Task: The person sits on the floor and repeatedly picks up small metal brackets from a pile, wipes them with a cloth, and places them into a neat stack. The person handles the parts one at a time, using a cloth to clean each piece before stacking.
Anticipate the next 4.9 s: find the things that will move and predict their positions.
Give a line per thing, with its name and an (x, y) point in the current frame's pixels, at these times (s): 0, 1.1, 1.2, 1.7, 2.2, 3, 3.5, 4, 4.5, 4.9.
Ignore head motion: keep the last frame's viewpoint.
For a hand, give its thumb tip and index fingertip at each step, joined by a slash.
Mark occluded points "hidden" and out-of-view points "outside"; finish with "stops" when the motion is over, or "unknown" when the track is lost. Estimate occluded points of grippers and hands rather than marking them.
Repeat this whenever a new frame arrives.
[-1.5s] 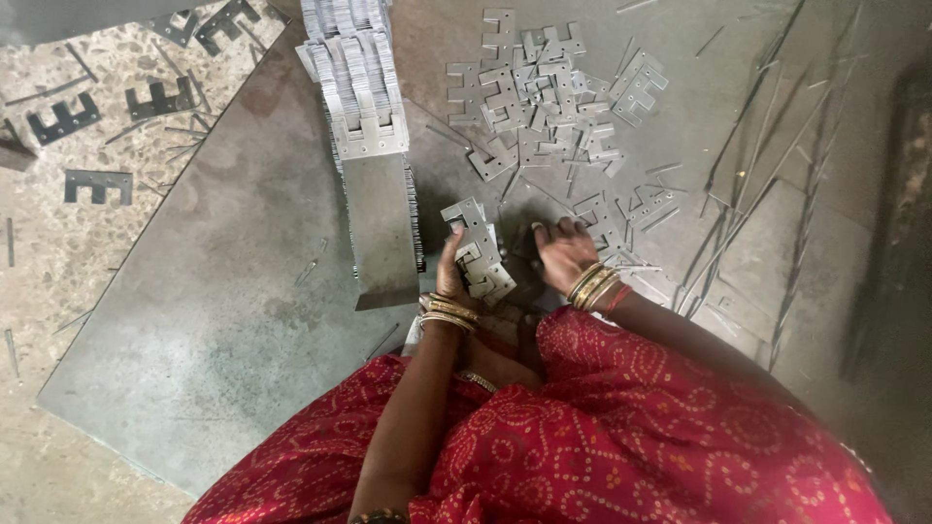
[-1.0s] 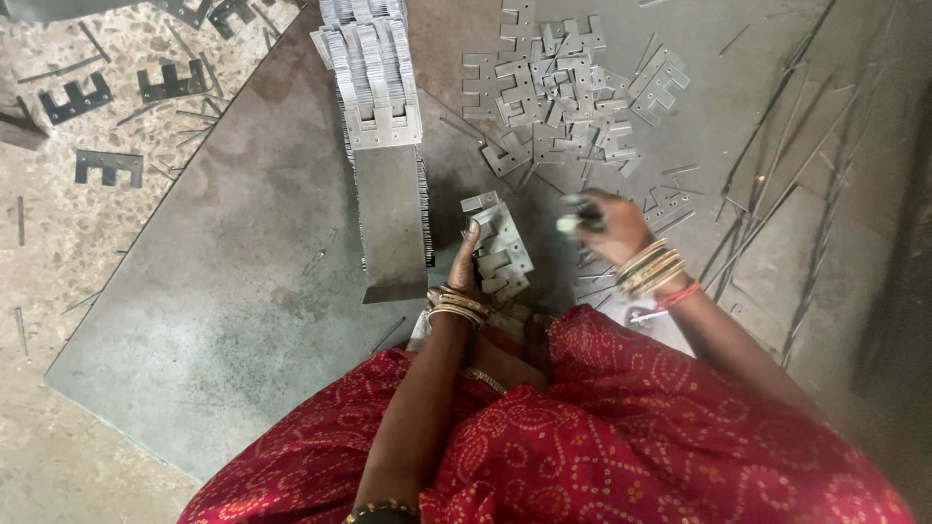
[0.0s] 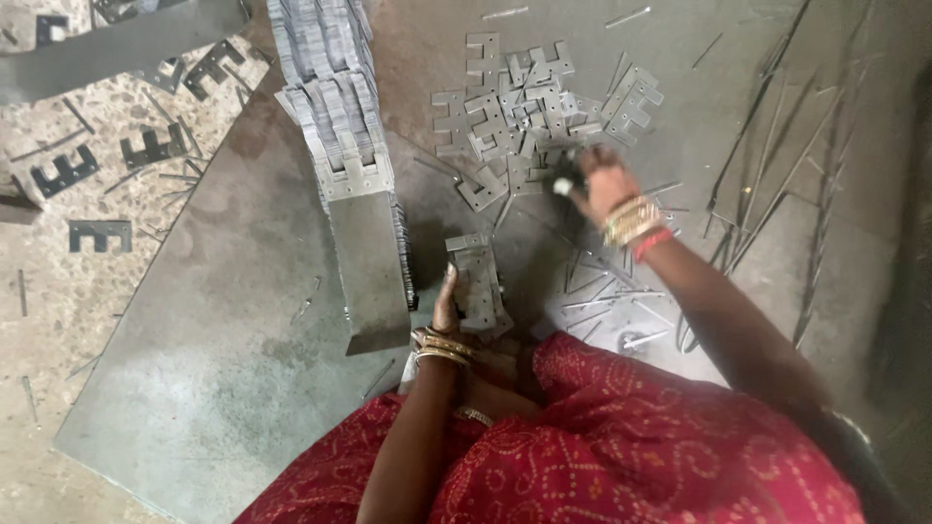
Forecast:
E-shaped metal plate: hidden (547, 211) (508, 252) hidden hidden hidden hidden hidden hidden hidden
E-shaped metal plate: hidden hidden hidden hidden (589, 241) (528, 277) hidden hidden hidden hidden
left hand: (451, 266)/(484, 264) (467, 271)/(485, 268) (466, 271)/(484, 269) (449, 266)/(474, 265) (447, 270)/(476, 269) (470, 278)/(488, 276) (454, 269)/(485, 271) stops
right hand: (564, 192)/(574, 153) (559, 229)/(562, 206) (542, 258)/(544, 226) (568, 246)/(559, 225) (603, 246)/(607, 212) (590, 262)/(577, 231) (619, 258)/(603, 223) (601, 264)/(601, 221) (546, 210)/(547, 178) (591, 246)/(594, 230)

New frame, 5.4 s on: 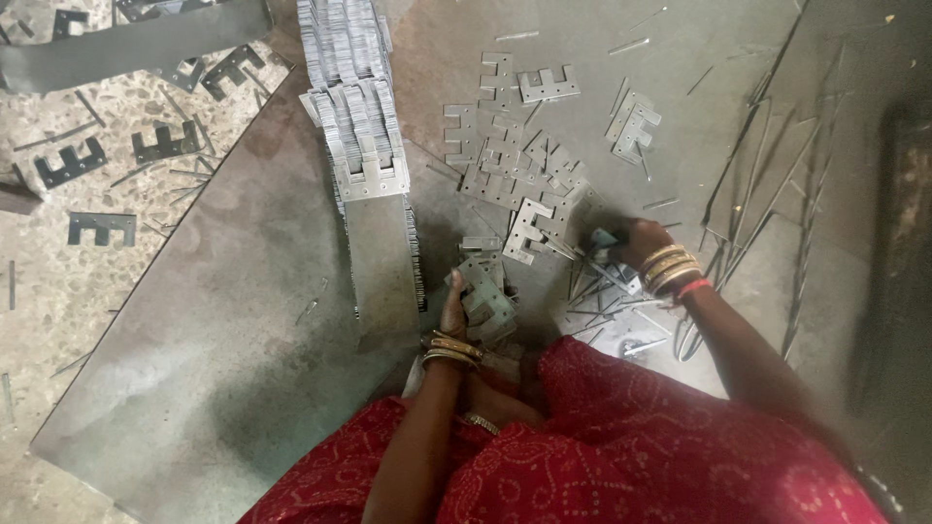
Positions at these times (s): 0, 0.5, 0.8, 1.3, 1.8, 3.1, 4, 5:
stack of E-shaped metal plates: (485, 291) (486, 289) (485, 293) (489, 291) (485, 291) (481, 291) (462, 289) (414, 279)
E-shaped metal plate: (606, 250) (589, 227) (591, 232) hidden hidden hidden hidden hidden
E-shaped metal plate: (527, 230) (527, 230) (527, 230) (527, 230) (527, 230) (479, 294) hidden hidden
left hand: (451, 271)/(476, 274) (481, 281)/(494, 275) (479, 281)/(491, 278) (471, 278)/(481, 279) (475, 276)/(487, 274) (454, 273)/(477, 272) (463, 282)/(477, 279) (422, 296)/(406, 260)
right hand: (607, 249)/(612, 226) (617, 228)/(610, 212) (618, 226)/(606, 212) (559, 244)/(565, 227) (576, 256)/(578, 251) (548, 253)/(525, 240) (527, 247)/(510, 227) (439, 288)/(422, 250)

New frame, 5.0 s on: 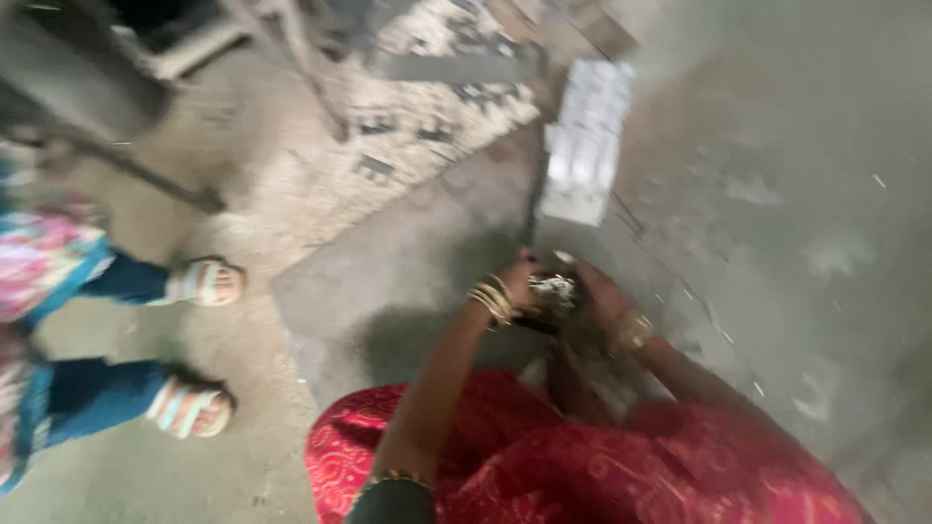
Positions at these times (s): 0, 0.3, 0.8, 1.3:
stack of E-shaped metal plates: (552, 291) (543, 283) (521, 253) (527, 256)
left hand: (551, 309)/(551, 276) (523, 272)/(513, 262) (481, 213)/(482, 211) (523, 252)/(523, 229)
right hand: (570, 306)/(571, 269) (554, 277)/(551, 246) (516, 249)/(514, 215) (532, 274)/(534, 239)

